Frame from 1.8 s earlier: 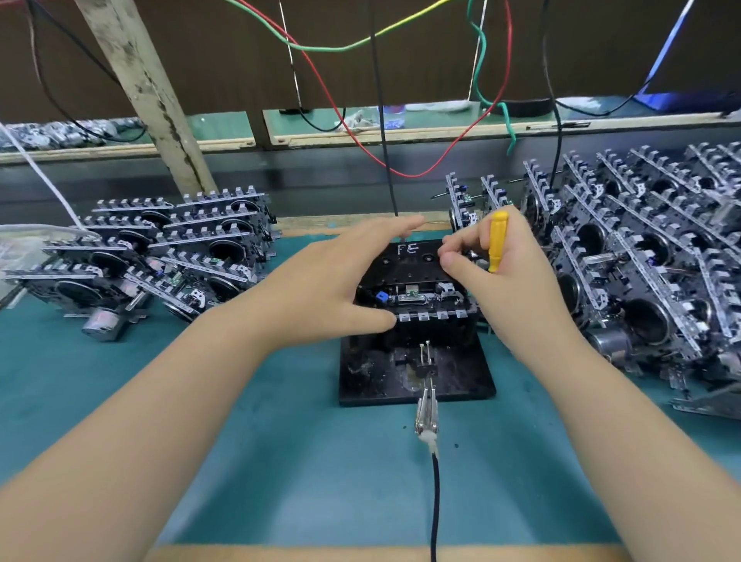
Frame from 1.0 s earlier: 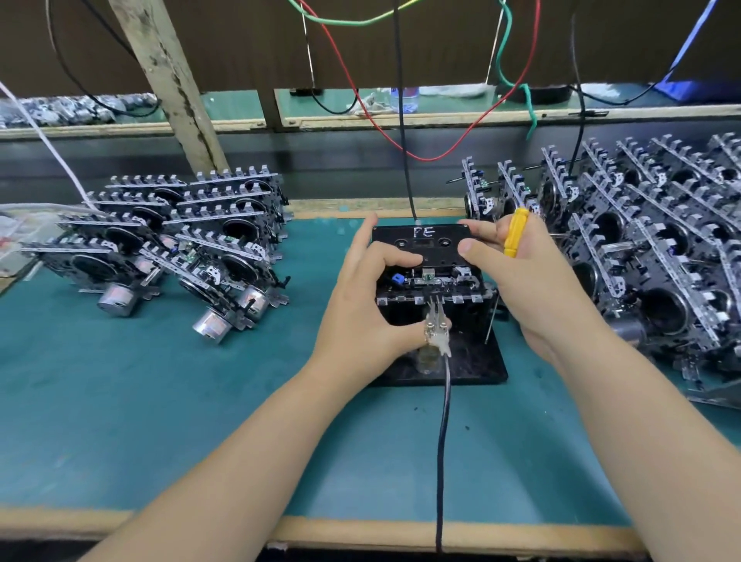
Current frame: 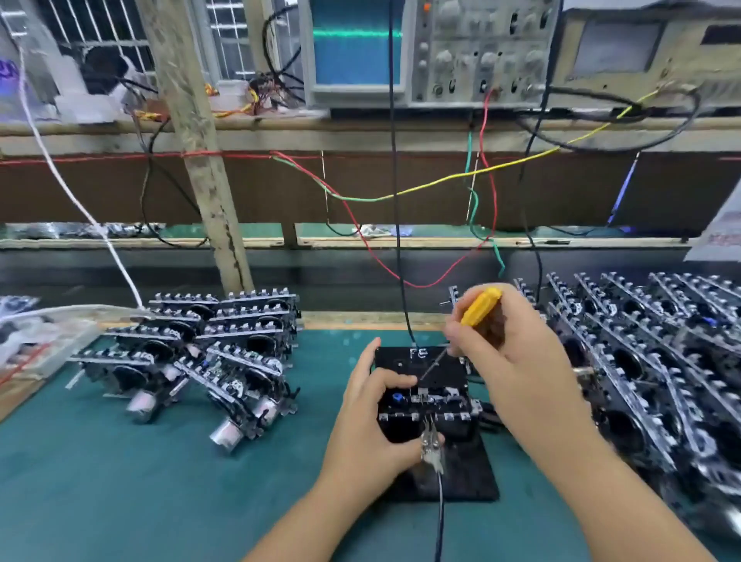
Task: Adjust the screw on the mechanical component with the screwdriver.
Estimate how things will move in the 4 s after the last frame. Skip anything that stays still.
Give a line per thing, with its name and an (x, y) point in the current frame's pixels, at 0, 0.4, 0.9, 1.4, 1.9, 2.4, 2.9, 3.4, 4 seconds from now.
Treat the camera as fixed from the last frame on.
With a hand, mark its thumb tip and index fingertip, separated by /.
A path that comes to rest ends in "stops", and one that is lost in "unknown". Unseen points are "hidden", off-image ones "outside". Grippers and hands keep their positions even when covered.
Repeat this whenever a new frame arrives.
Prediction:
yellow-handled screwdriver: (476, 313) (448, 319) (445, 321) (452, 319) (448, 321) (443, 319) (431, 314) (434, 321) (439, 323)
metal test probe with black cable: (431, 443) (433, 444) (434, 448) (433, 447) (433, 446) (431, 446) (432, 447) stops
left hand: (437, 439)/(423, 385) (439, 442)/(424, 388) (435, 443)/(423, 390) (431, 443)/(420, 391) (432, 445)/(419, 390) (434, 444)/(421, 389) (434, 443)/(420, 393) (444, 454)/(422, 399) (443, 445)/(420, 385)
right hand: (448, 324)/(458, 317) (428, 335)/(441, 331) (422, 339)/(438, 336) (429, 335)/(445, 334) (423, 338)/(440, 338) (419, 337)/(439, 333) (424, 324)/(417, 299) (424, 326)/(412, 308) (430, 326)/(421, 315)

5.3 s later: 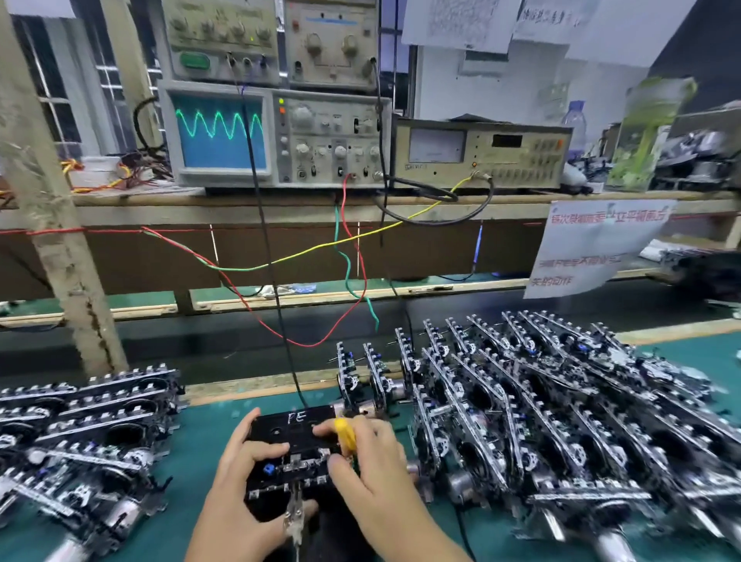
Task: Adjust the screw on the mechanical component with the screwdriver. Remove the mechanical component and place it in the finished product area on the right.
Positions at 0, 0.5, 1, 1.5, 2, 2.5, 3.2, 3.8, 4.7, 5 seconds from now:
yellow-handled screwdriver: (345, 437) (340, 447) (343, 446) (349, 437) (367, 440) (327, 438) (566, 356) outside (593, 316) (328, 361)
black cassette tape marked FE: (296, 433) (299, 440) (301, 440) (299, 439) (288, 420) (184, 554) outside stops
cassette deck mechanism: (299, 470) (298, 474) (300, 473) (298, 470) (300, 461) (292, 456) (513, 427) outside hidden hidden
metal test probe with black cable: (295, 517) (296, 518) (296, 515) outside stops
left hand: (315, 513)/(295, 452) (316, 525)/(298, 454) (322, 519)/(298, 450) (286, 500)/(294, 448) (306, 420)/(284, 393) (210, 552)/(195, 498) (518, 436)/(500, 367) outside (556, 339)/(561, 313) (320, 388)/(319, 366)
right hand: (331, 458)/(315, 427) (314, 490)/(316, 432) (319, 487)/(319, 435) (323, 475)/(325, 431) (324, 493)/(346, 420) (317, 479)/(316, 453) (497, 412)/(554, 390) outside (558, 341)/(570, 338) (312, 409)/(312, 389)

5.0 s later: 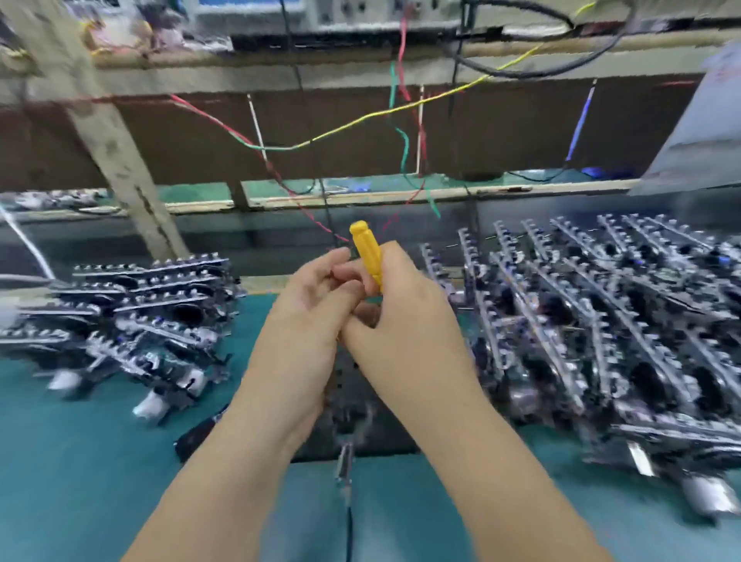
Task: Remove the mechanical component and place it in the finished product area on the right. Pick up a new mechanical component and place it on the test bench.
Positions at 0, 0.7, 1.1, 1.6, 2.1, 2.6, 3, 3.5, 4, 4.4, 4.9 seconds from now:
yellow-handled screwdriver: (368, 253) (169, 336) (291, 276) (351, 298) (380, 291) (386, 297) (386, 300) (389, 300) (383, 293) (384, 300) (389, 302)
black cassette tape marked FE: (201, 438) (201, 438) (201, 438) (201, 438) (201, 438) (201, 438) (201, 438) (201, 438) (201, 438) (224, 439) (289, 331)
cassette deck mechanism: (133, 371) (115, 373) (262, 313) (334, 349) (344, 349) (353, 351) (347, 353) (342, 350) stops
left hand: (358, 284)/(359, 260) (81, 368)/(75, 351) (197, 289)/(193, 292) (286, 393)/(284, 284) (291, 392)/(298, 303) (328, 344)/(350, 313) (338, 324)/(368, 306) (266, 284)/(287, 275) (289, 382)/(306, 294) (263, 442)/(258, 355) (314, 346)/(321, 300)
right hand: (349, 305)/(349, 283) (146, 387)/(167, 367) (236, 369)/(292, 312) (340, 388)/(345, 320) (374, 388)/(372, 309) (377, 389)/(375, 319) (375, 391)/(381, 327) (378, 390)/(395, 330) (379, 384)/(382, 318) (379, 387)/(390, 325) (374, 384)/(387, 322)

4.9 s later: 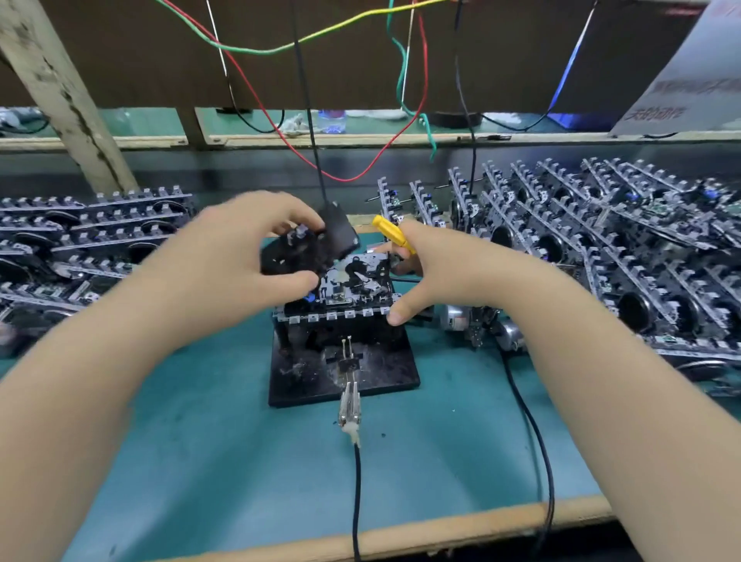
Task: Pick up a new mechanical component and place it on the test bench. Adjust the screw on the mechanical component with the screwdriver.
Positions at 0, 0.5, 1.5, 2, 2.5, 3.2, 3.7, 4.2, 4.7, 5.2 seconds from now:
yellow-handled screwdriver: (395, 235) (409, 230) (422, 238) (447, 241) (426, 225) (431, 292) (434, 283) (436, 286) (433, 294) (418, 186)
black cassette tape marked FE: (310, 246) (346, 263) (318, 263) (313, 238) (319, 249) (316, 257) (317, 259) (319, 261) (322, 243) (323, 253)
metal test probe with black cable: (350, 408) (350, 408) (348, 343) (342, 319) (346, 342) (352, 353) (351, 341) (347, 340) (344, 329) (350, 339)
left hand: (321, 277)/(327, 227) (346, 301)/(359, 260) (361, 341)/(341, 281) (323, 303)/(330, 251) (362, 332)/(337, 272) (356, 348)/(337, 278) (354, 339)/(337, 281) (359, 338)/(338, 281) (323, 303)/(313, 265) (354, 336)/(336, 276)
right hand: (381, 321)/(392, 258) (379, 253)/(408, 260) (389, 249)/(387, 262) (401, 249)/(395, 262) (389, 248)/(384, 237) (385, 327)/(400, 278) (383, 313)/(406, 273) (385, 313)/(406, 276) (405, 307)/(374, 306) (377, 217)/(381, 207)

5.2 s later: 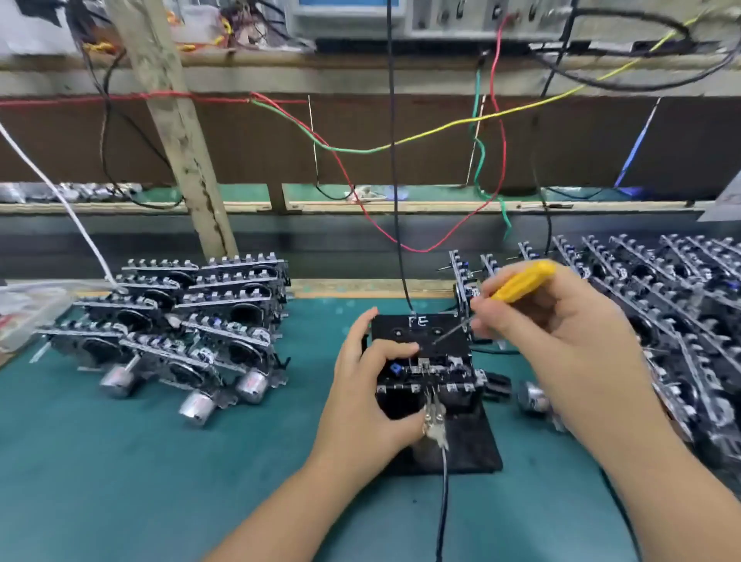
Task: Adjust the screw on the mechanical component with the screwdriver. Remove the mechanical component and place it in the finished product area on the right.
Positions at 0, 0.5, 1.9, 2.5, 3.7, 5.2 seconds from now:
yellow-handled screwdriver: (518, 284) (461, 285) (436, 279) (424, 285) (500, 361) hidden
black cassette tape marked FE: (419, 336) (416, 335) (418, 335) (411, 349) (406, 341) hidden
left hand: (433, 413)/(421, 353) (434, 416)/(420, 355) (437, 415)/(422, 359) (424, 413)/(394, 323) (439, 421)/(422, 351) unknown
right hand: (475, 307)/(481, 301) (435, 313)/(441, 310) (421, 293)/(414, 265) (397, 294)/(409, 275) (457, 399)/(462, 350) unknown

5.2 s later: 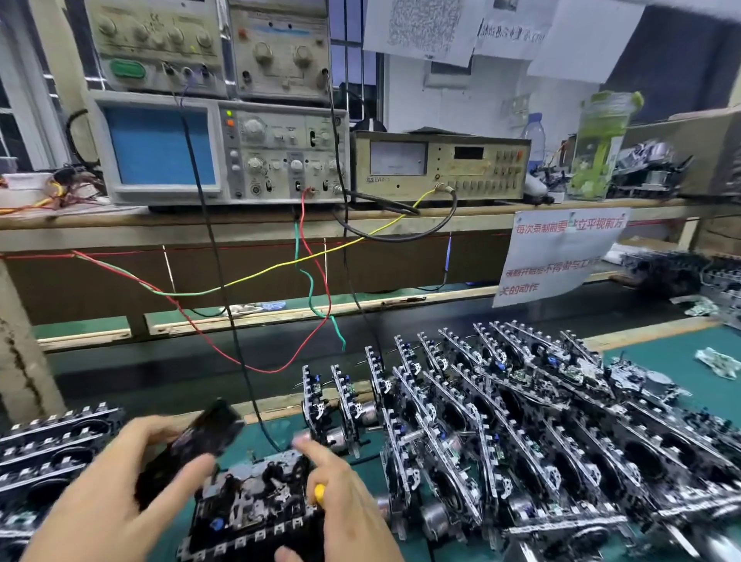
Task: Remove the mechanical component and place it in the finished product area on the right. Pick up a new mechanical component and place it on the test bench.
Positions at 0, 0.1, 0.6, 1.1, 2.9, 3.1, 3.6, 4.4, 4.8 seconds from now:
yellow-handled screwdriver: hidden hidden hidden hidden (296, 387) (189, 440) (119, 482) (231, 414) (261, 458)
cassette deck mechanism: outside outside outside outside outside outside outside (191, 447) (236, 506)

